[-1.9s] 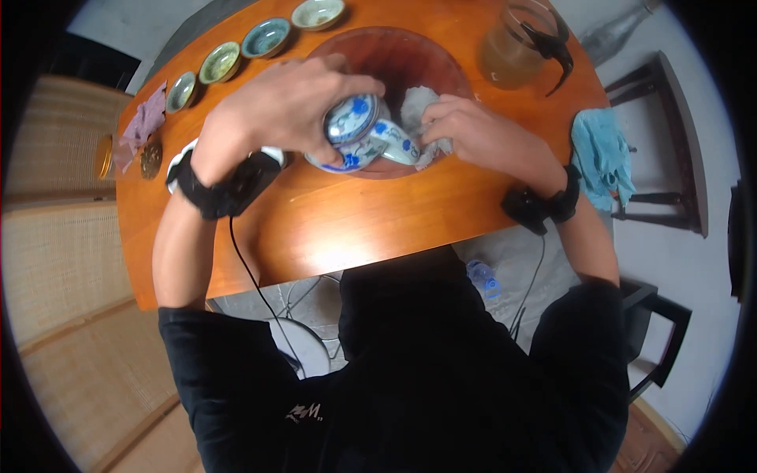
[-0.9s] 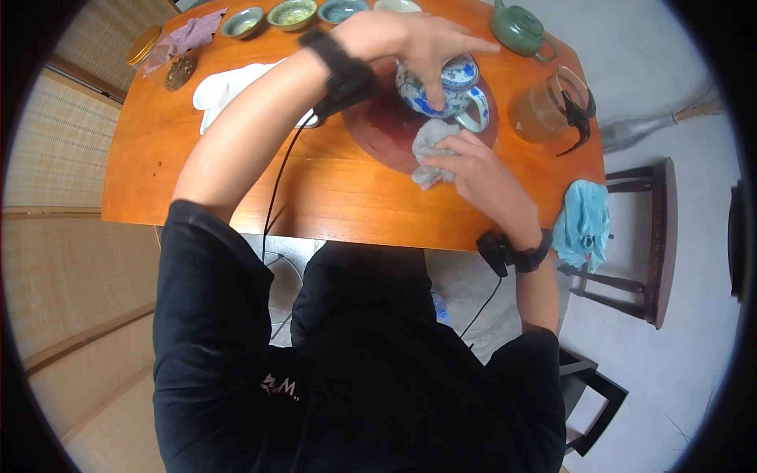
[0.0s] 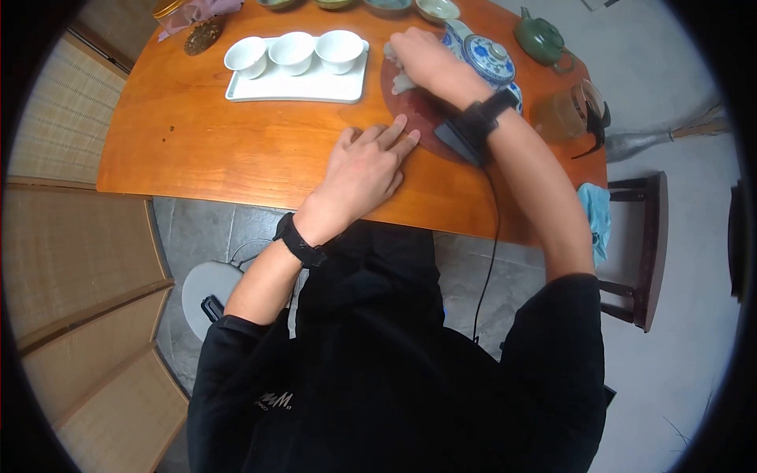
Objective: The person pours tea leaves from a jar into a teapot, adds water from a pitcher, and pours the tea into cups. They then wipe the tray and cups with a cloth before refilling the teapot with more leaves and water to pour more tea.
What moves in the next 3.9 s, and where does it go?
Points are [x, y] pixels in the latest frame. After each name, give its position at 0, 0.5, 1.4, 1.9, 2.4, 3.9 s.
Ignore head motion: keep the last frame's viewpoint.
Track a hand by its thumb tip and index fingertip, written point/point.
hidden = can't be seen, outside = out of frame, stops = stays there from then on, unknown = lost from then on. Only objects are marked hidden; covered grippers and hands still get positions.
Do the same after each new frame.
crumpled gray and pink cloth: [400, 71] [446, 133] [467, 140] [439, 130] [402, 89] [280, 149]
left hand: [394, 165]/[413, 133] [385, 165]/[413, 135] [386, 163]/[414, 134] [384, 168]/[415, 136] [383, 164]/[413, 136] [148, 188]/[148, 195]
right hand: [400, 59]/[400, 54] [465, 151]/[451, 142] [483, 149]/[470, 138] [449, 140]/[445, 126] [397, 62]/[397, 54] [283, 142]/[277, 137]

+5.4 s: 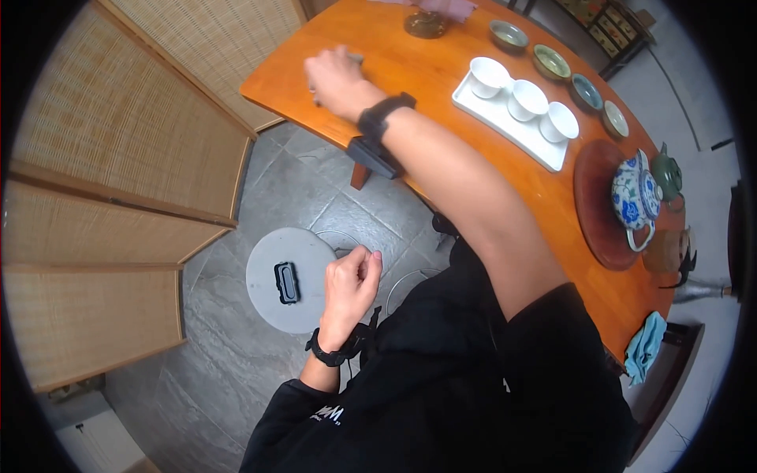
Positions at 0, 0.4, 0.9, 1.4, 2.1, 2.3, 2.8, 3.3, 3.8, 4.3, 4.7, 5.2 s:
crumpled gray and pink cloth: [352, 61] [431, 143] [412, 131] [535, 172] [521, 54] [488, 57] [485, 88] [480, 98] [490, 92] [488, 94] [473, 100] [540, 42]
white teacup: [488, 77] [488, 77] [488, 77] [489, 78] [412, 55] [414, 50] [434, 58] [437, 58] [435, 60] [439, 57] [438, 52] [466, 59]
left hand: [377, 253]/[366, 271] [379, 224]/[369, 242] [360, 163]/[354, 161] [492, 95]/[504, 59] [423, 67]/[427, 34] [423, 57]/[422, 26] [442, 63]/[441, 36] [452, 70]/[445, 38] [451, 71]/[443, 39] [450, 68]/[448, 34] [450, 62]/[442, 27] [477, 74]/[471, 39]
right hand: [319, 90]/[312, 81] [446, 149]/[433, 137] [418, 149]/[424, 139] [566, 173]/[554, 149] [547, 46]/[528, 38] [508, 40]/[493, 30] [492, 67]/[483, 55] [489, 89]/[474, 83] [490, 70]/[486, 66] [484, 80]/[481, 73] [486, 99]/[477, 97] [560, 25]/[537, 13]

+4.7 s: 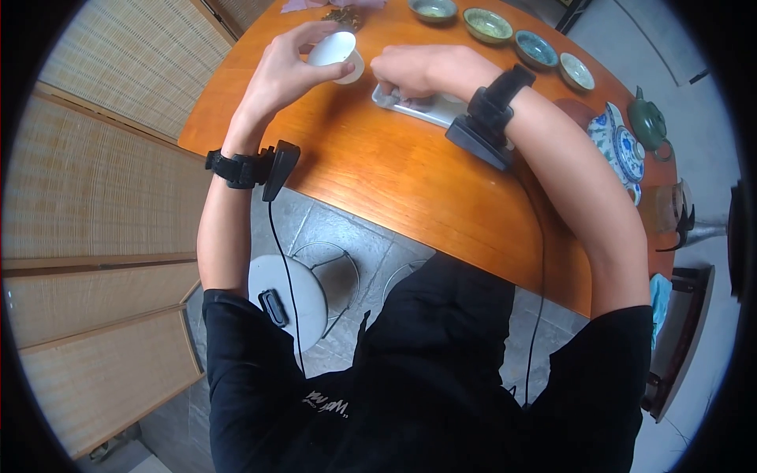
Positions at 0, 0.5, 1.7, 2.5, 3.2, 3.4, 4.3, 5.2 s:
crumpled gray and pink cloth: [393, 96] [445, 9] [499, 201] [462, 37] [441, 82] [443, 103] [462, 62] [558, 236]
white teacup: [337, 57] [371, 55] [415, 60] stops
white teacup: [459, 78] [459, 78] [459, 78] [402, 8] [377, 53] [379, 53] [372, 53] [458, 71]
left hand: [348, 66]/[335, 28] [381, 69]/[372, 30] [426, 80]/[430, 22] [411, 34]/outside [383, 77]/[384, 31] [383, 75]/[385, 31] [376, 77]/[377, 27] [442, 88]/[464, 53]
right hand: [407, 91]/[397, 90] outside [512, 226]/[498, 192] [486, 30]/[464, 18] [451, 91]/[439, 80] [461, 103]/[442, 100] [484, 61]/[454, 55] [580, 256]/[569, 227]

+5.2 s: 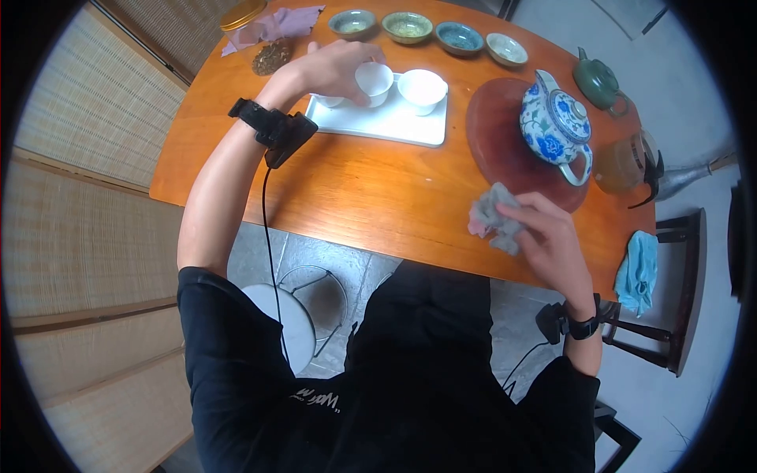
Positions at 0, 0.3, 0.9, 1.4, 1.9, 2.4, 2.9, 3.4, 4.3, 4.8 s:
crumpled gray and pink cloth: [496, 218] [507, 218] [519, 192] [442, 80] [419, 115] [423, 99] [428, 97] [518, 214] [510, 228] [507, 227]
white teacup: [421, 91] [421, 91] [435, 90] [360, 56] [339, 83] [356, 92] [363, 97] [433, 80] [429, 95] [429, 96]
left hand: [360, 103]/[378, 64] [364, 106]/[384, 65] [424, 106]/[442, 76] [367, 78]/[374, 33] [348, 109]/[352, 59] [368, 119]/[368, 67] [372, 124]/[378, 74] [432, 105]/[438, 66] [411, 114]/[437, 83] [418, 119]/[441, 79]
right hand: [525, 233]/[504, 206] [525, 231]/[516, 202] [548, 193]/[533, 159] [441, 76]/[425, 63] [426, 116]/[414, 99] [433, 98]/[422, 84] [438, 92]/[430, 78] [539, 224]/[530, 198] [521, 252]/[515, 229] [521, 249]/[513, 228]

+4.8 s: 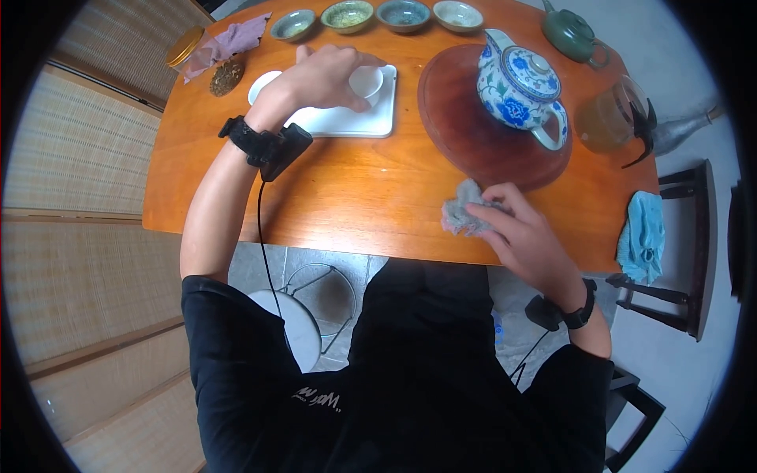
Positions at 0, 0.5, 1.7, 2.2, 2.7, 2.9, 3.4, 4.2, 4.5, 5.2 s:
crumpled gray and pink cloth: [467, 209] [446, 103] [488, 184] [546, 221] [176, 158] [211, 96] [334, 218] [204, 175] stops
purple cloth: [232, 41] [232, 41] [232, 41] [232, 41] [232, 41] [232, 41] [232, 41] [232, 41] [232, 41] [161, 48]
left hand: [359, 111]/[379, 63] [272, 191]/[255, 205] [316, 238]/[311, 241] [235, 193]/[237, 192] [219, 202]/[222, 222] [207, 206]/[214, 230] [199, 206]/[213, 226] [194, 171]/[194, 165] [171, 75]/[168, 71] [146, 55]/[146, 53]
right hand: [487, 231]/[474, 210] [471, 102]/[462, 81] [514, 200]/[509, 177] [563, 234]/[567, 218] [200, 152]/[182, 144] [213, 129]/[213, 119] [355, 239]/[333, 226] [319, 235]/[294, 205] [464, 254]/[459, 230] [463, 257]/[455, 233]

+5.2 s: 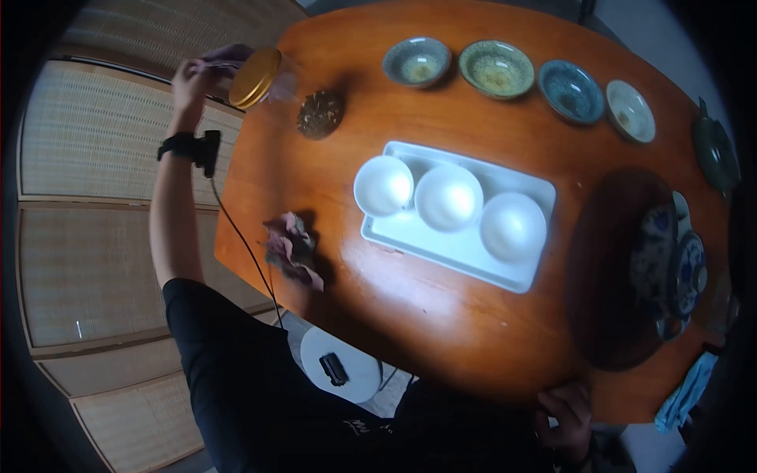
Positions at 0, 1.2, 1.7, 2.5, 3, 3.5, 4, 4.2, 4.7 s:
purple cloth: [225, 61] [522, 361] [450, 194] [392, 219] [403, 174] [403, 174] [411, 176] [399, 177] [355, 248]
white teacup: [383, 186] [386, 189] [341, 256] [286, 348] [291, 350] [290, 350] [224, 335] [214, 314] [279, 249]
left hand: [207, 66]/[207, 62] [398, 231]/[376, 159] [360, 293]/[320, 235] [308, 376]/[268, 329] [314, 377]/[273, 331] [313, 376]/[273, 331] [217, 383]/[200, 298] [203, 367]/[195, 272] [303, 306]/[249, 209]
right hand: [539, 416]/[542, 401] [510, 433]/[510, 385] [439, 280]/[424, 224] [378, 234]/[381, 224] [389, 174]/[375, 159] [401, 185]/[397, 175] [410, 191]/[413, 192] [400, 190]/[405, 189] [337, 219]/[306, 216]

